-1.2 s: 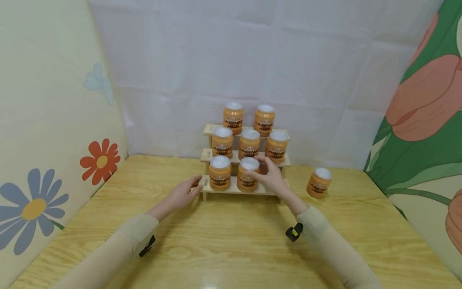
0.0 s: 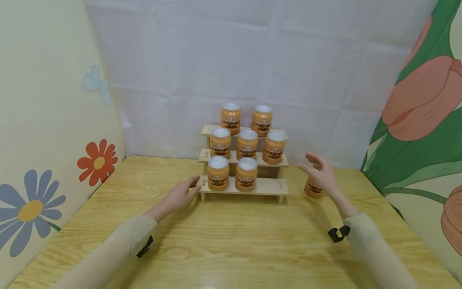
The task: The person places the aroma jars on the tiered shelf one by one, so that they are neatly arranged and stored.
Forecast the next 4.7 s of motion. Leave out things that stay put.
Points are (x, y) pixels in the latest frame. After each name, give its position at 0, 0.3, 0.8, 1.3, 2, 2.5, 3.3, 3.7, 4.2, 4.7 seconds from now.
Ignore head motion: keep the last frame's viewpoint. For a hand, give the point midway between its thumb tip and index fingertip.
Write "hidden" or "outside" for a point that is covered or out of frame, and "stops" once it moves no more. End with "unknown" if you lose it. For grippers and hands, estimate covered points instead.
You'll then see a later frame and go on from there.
orange aroma jar with white lid: (315, 185) (315, 185) (315, 185) (316, 183) (313, 187) (312, 188) (306, 178) (289, 176) (277, 178) (275, 176)
right hand: (286, 158) (296, 160) (304, 164) (303, 170) (300, 176) (298, 176) (293, 166) (275, 165) (264, 166) (263, 165)

